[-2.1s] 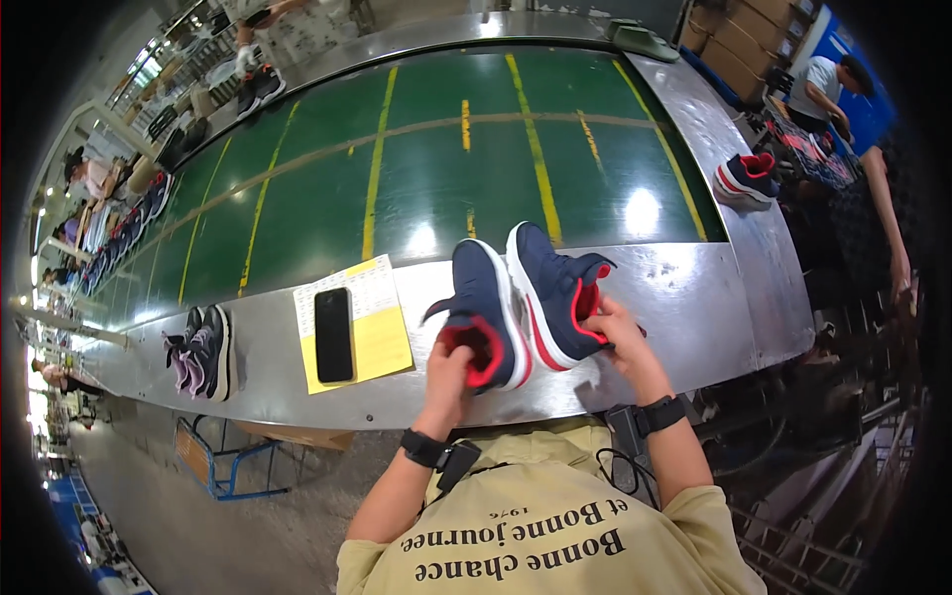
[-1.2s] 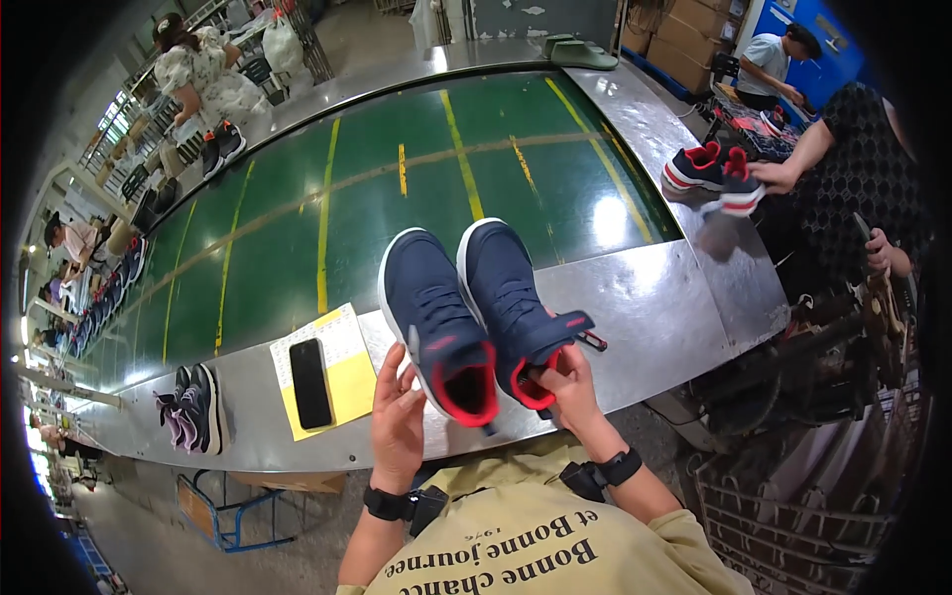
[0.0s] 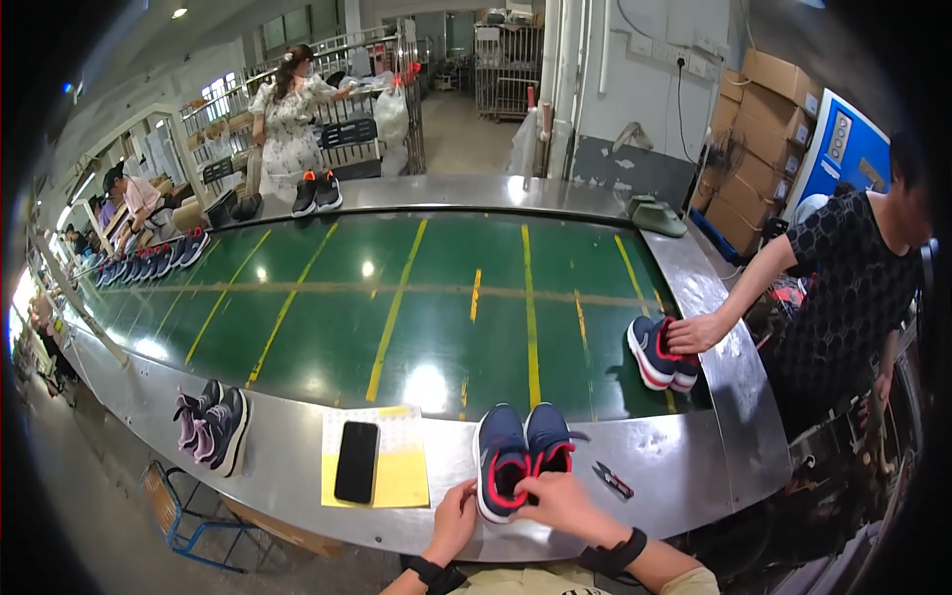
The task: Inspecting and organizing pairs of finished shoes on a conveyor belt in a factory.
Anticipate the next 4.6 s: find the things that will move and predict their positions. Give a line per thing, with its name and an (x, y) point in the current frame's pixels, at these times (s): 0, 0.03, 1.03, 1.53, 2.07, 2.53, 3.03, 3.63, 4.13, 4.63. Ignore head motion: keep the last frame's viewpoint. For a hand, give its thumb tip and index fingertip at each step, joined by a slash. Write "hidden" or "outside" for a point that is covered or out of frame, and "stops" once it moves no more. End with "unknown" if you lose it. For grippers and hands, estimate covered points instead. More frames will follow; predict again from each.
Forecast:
navy sneaker with red lining: (501, 461) (499, 451) (570, 253) stops
navy sneaker with red lining: (549, 442) (549, 436) (548, 263) stops
navy sneaker with red lining: (650, 353) (650, 353) (650, 353) (635, 325) (592, 374) (497, 459) (485, 456) (512, 466) (518, 452) (510, 471)
navy sneaker with red lining: (681, 361) (681, 361) hidden hidden (626, 363) (554, 472) (583, 448) (591, 454) (596, 441) (587, 458)
left hand: (471, 499)/(472, 484) (471, 498)/(472, 484) (503, 516)/(503, 514) (504, 492)/(506, 489) (521, 456)/(509, 443) (497, 481)/(488, 463) (483, 487)/(507, 469) (518, 521)/(515, 507) (501, 498)/(481, 453) (489, 479)/(453, 452)
right hand: (517, 510)/(524, 485) (516, 499)/(524, 477) (609, 293)/(607, 271) (653, 365)/(667, 340) (617, 376)/(618, 368) (579, 480)/(585, 457) (594, 463)/(577, 452) (598, 474)/(577, 466) (603, 481)/(605, 439) (599, 475)/(608, 447)

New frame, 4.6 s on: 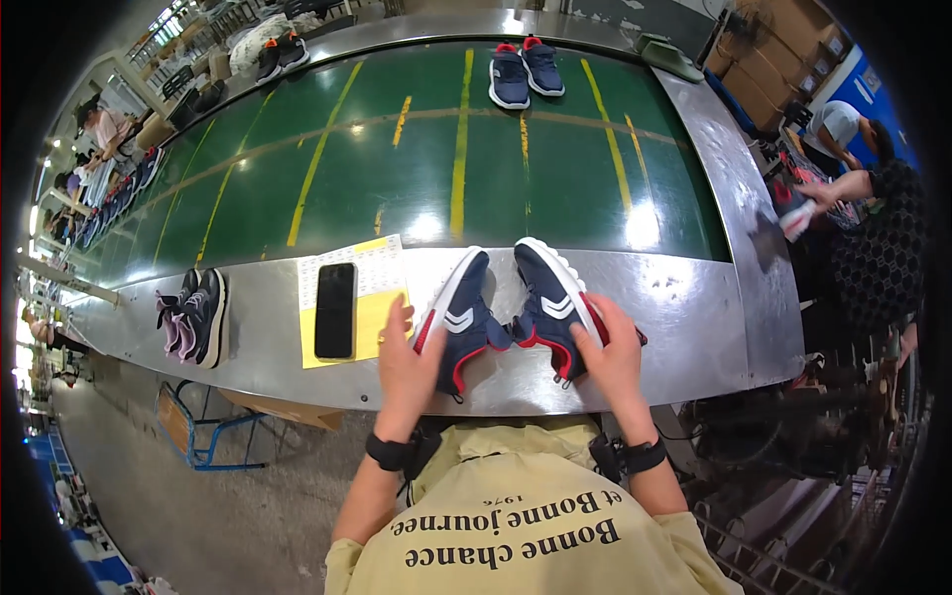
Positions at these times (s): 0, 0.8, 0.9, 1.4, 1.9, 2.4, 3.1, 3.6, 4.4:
navy sneaker with red lining: (461, 321) (464, 309) (459, 317) (470, 322) (500, 315) (481, 319) stops
navy sneaker with red lining: (553, 309) (573, 298) (568, 305) (534, 312) (551, 304) (546, 299) stops
left hand: (442, 331)/(400, 300) (419, 302)/(440, 298) (421, 305)/(453, 298) (442, 316)/(466, 305) (463, 317)/(460, 310) (386, 242)/(384, 239) (390, 243)/(391, 243) (389, 239)/(385, 237) (487, 389)/(481, 376)
right hand: (575, 333)/(587, 298) (608, 299)/(578, 294) (596, 302)/(565, 297) (570, 304)/(537, 298) (589, 311)/(594, 290) (591, 311)/(588, 296) (597, 326)/(596, 310) (605, 318)/(602, 306) (504, 390)/(495, 375)

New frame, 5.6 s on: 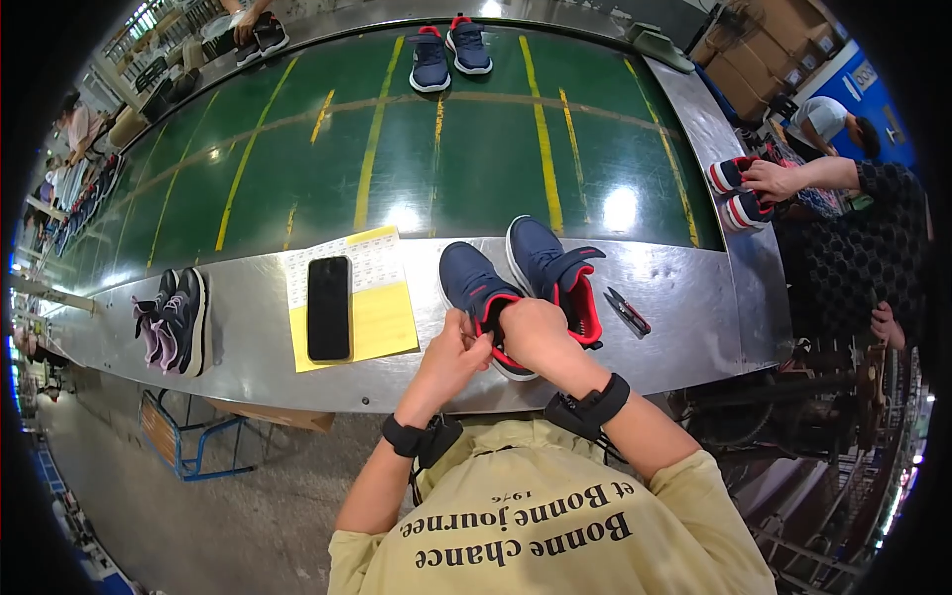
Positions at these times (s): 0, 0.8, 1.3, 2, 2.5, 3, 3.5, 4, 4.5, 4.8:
navy sneaker with red lining: (479, 297) (488, 311) (495, 315) (521, 293) (558, 163) (577, 61) stops
navy sneaker with red lining: (553, 278) (554, 289) (583, 306) (588, 296) (593, 215) (561, 64) (498, 48) stops
navy sneaker with red lining: (732, 176) (732, 176) (732, 176) (732, 176) (732, 176) (732, 176) (732, 176) (624, 182) (526, 298) (519, 300)
navy sneaker with red lining: (747, 211) (747, 211) (747, 211) (747, 211) (747, 211) (747, 211) (747, 211) (684, 186) (629, 296) (595, 293)
left hand: (488, 334)/(469, 334) (499, 339)/(457, 315) (468, 350)/(471, 327) (472, 307)/(478, 302) (488, 341)/(490, 335) (498, 361)/(497, 357) (504, 345)/(505, 338) (515, 322)/(513, 314) (526, 312)/(475, 288) (524, 318)/(479, 290)
right hand: (510, 338)/(515, 331) (584, 292)/(586, 272) (603, 342)/(588, 307) (598, 326)/(610, 296) (566, 201)/(561, 195) (582, 35)/(583, 35) (664, 226)/(678, 203) (638, 205)/(649, 202) (564, 345)/(572, 320) (580, 295)/(589, 263)

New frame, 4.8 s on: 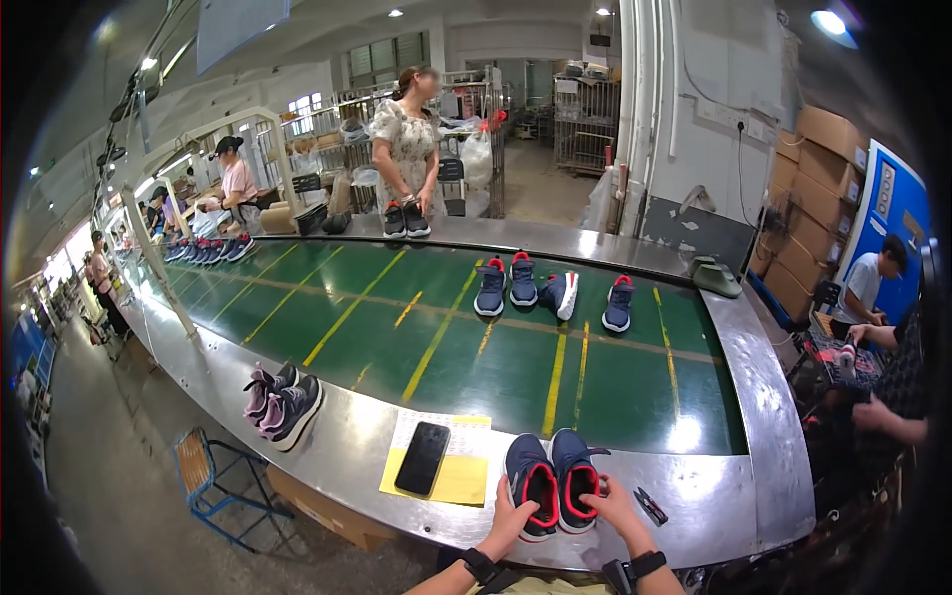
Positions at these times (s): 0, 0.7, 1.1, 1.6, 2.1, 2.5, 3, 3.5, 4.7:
navy sneaker with red lining: (531, 485) (531, 454) (534, 460) (575, 466) (547, 485) (551, 489) (580, 466) (583, 482) (583, 482)
navy sneaker with red lining: (574, 477) (605, 459) (610, 461) (617, 468) (623, 483) (619, 493) (615, 477) (624, 494) (634, 471)
left hand: (535, 503)/(509, 478) (502, 487)/(525, 477) (502, 493)/(514, 474) (545, 480)/(544, 455) (525, 490)/(514, 467) (523, 489)/(510, 476) (546, 473)/(563, 471) (456, 422)/(463, 418) (583, 494)/(580, 489)
right hand: (586, 494)/(601, 471) (618, 483)/(597, 473) (626, 498)/(611, 477) (624, 506)/(619, 475) (614, 515)/(633, 486) (639, 491)/(642, 480) (636, 478)/(619, 473) (653, 506)/(653, 494) (592, 496)/(593, 485)

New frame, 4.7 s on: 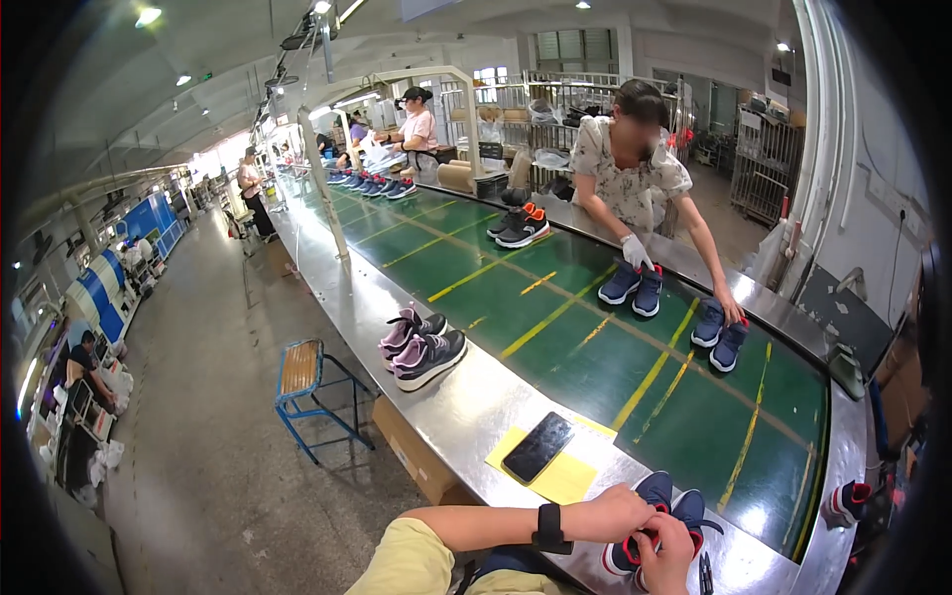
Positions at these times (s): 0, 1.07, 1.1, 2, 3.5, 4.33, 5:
navy sneaker with red lining: (643, 513) (650, 517) (646, 513) (649, 516) (788, 387) stops
navy sneaker with red lining: (687, 524) (687, 524) (687, 524) (687, 524) (759, 400) (768, 370) (768, 370)
navy sneaker with red lining: (848, 503) (848, 503) (848, 503) (848, 503) (848, 503) (782, 472) (765, 493)
navy sneaker with red lining: hidden hidden hidden hidden (811, 499) (797, 486) (783, 493)
left hand: (638, 528)/(639, 521) (651, 538)/(634, 527) (647, 535)/(630, 525) (637, 541)/(621, 536) (584, 564)/(579, 560) (613, 556)/(604, 555) (646, 544)/(641, 526)
right hand: (645, 532)/(651, 521) (663, 550)/(665, 552) (654, 544)/(658, 548) (638, 556)/(643, 555) (769, 389)/(769, 390) (778, 520)/(787, 515) (765, 512)/(771, 501)

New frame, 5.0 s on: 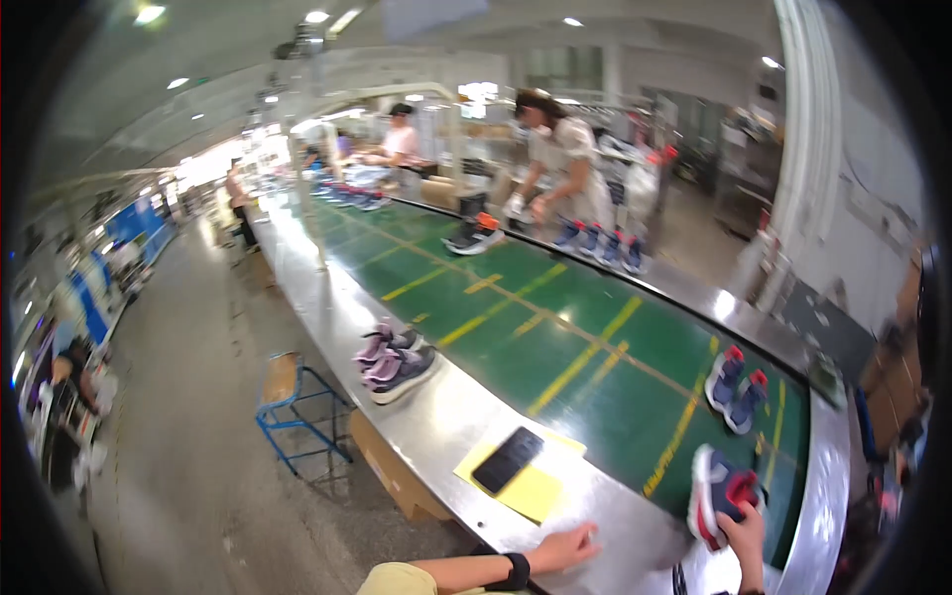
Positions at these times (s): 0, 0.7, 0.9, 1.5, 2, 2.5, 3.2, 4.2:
navy sneaker with red lining: (711, 497) (598, 501) (607, 506) (612, 512) (624, 506) (610, 515) (612, 532) (612, 532)
navy sneaker with red lining: (741, 498) (634, 529) (639, 531) (656, 537) (659, 541) (657, 544) (652, 554) (673, 538)
left hand: (597, 547)/(593, 529) (547, 518)/(573, 514) (554, 522)/(582, 515) (553, 540)/(562, 533) (585, 543)/(585, 495) (584, 513)/(582, 507) (527, 427)/(530, 428) (601, 556)/(608, 548)
right hand: (722, 518)/(730, 507) (642, 549)/(664, 536) (643, 556)/(650, 543) (648, 572)/(647, 548) (647, 573)/(669, 551) (652, 571)/(679, 548) (653, 578)/(673, 560) (609, 562)/(615, 555)

